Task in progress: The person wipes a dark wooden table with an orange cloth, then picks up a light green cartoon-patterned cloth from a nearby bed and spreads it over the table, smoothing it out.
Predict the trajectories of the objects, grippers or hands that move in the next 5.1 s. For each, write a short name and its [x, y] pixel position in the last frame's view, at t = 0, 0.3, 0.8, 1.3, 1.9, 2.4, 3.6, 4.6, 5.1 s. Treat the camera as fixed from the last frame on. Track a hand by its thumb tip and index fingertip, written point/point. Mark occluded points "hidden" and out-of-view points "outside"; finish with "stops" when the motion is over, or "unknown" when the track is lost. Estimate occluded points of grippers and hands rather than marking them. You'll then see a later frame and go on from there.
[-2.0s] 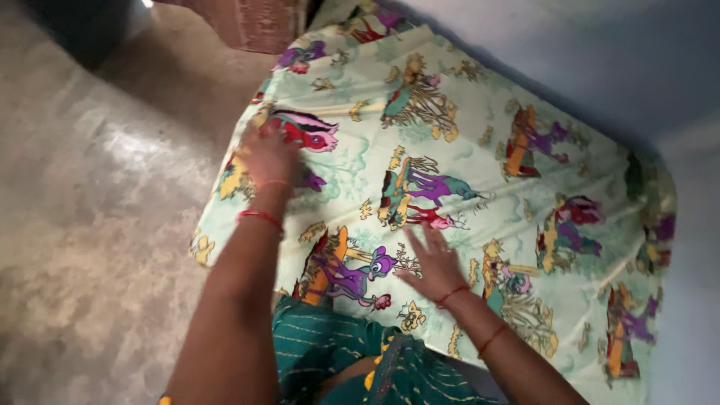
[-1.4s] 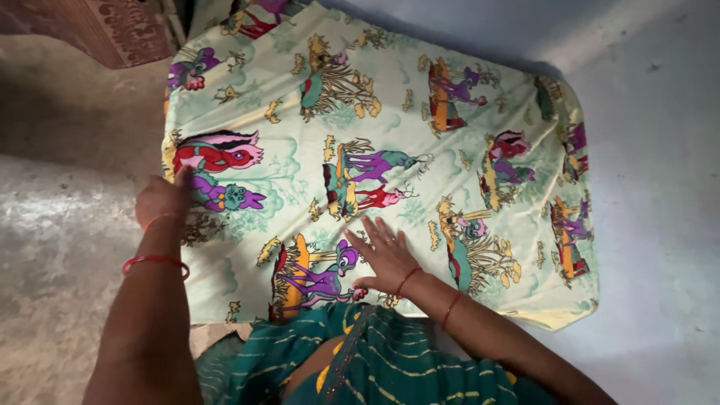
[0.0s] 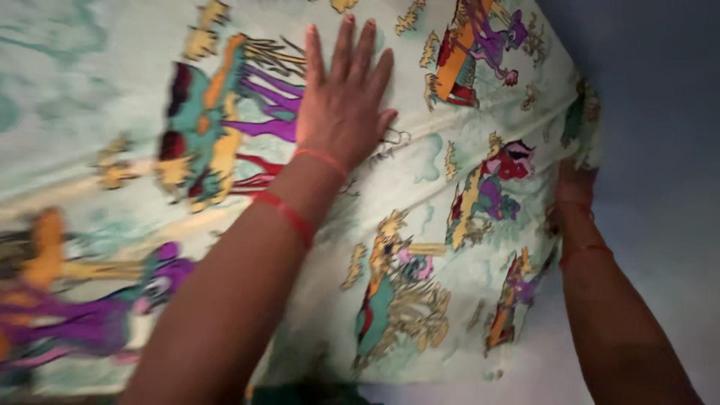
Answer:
light green cartoon-patterned cloth: [326, 158] [323, 169] [315, 160] [305, 160] [284, 111] [300, 113] [287, 117] [306, 131] [310, 160]
left hand: [395, 113]/[389, 48] [397, 115]/[387, 48] [399, 111]/[388, 48] [401, 110]/[390, 47] [353, 101]/[350, 39] outside outside [104, 8]/outside [377, 84]/[372, 21]
right hand: [566, 161]/[573, 163] [572, 154]/[580, 168] [593, 120]/[610, 108] [557, 65]/[579, 42] [421, 89]/[458, 54] [309, 142]/[358, 96] [285, 141]/[339, 94] [432, 148]/[468, 135] [563, 168]/[567, 162]

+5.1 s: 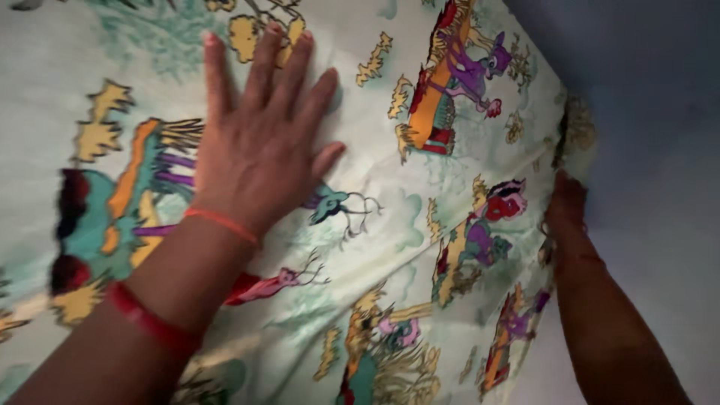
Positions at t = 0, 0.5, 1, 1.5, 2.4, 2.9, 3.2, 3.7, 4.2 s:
light green cartoon-patterned cloth: [281, 202] [278, 206] [268, 177] [266, 180] [264, 183] [252, 185] [233, 200] [208, 157] [222, 165]
left hand: [341, 146]/[330, 73] [343, 150]/[330, 78] outside outside outside outside outside outside outside
right hand: [553, 186]/[558, 179] [555, 179]/[568, 162] [455, 186]/[481, 172] [372, 247]/[410, 213] [426, 329]/[452, 328] [425, 332]/[453, 329] [431, 261]/[470, 242] outside outside

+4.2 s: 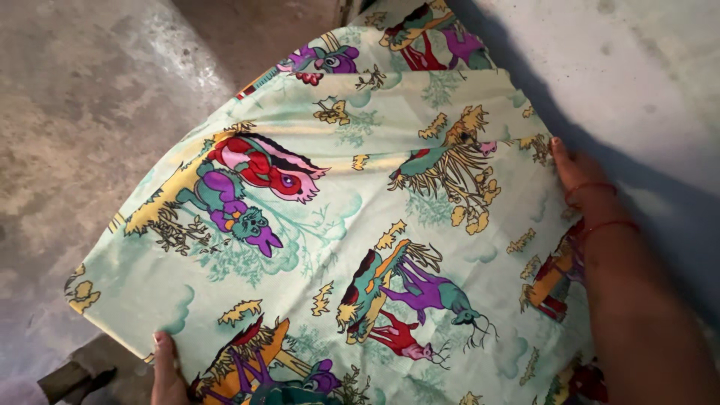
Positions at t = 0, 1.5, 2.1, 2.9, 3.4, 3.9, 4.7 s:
light green cartoon-patterned cloth: [399, 259] [418, 278] [419, 280] [421, 283] [420, 283] [423, 283] [403, 317]
left hand: [195, 305]/[169, 297] [206, 171]/[201, 182] [245, 153]/[227, 154] [294, 104]/[295, 118] [294, 104]/[288, 118] [299, 111]/[270, 82] [237, 325]/[232, 285]
right hand: [556, 141]/[566, 159] outside outside outside outside outside [342, 371]/[368, 336]

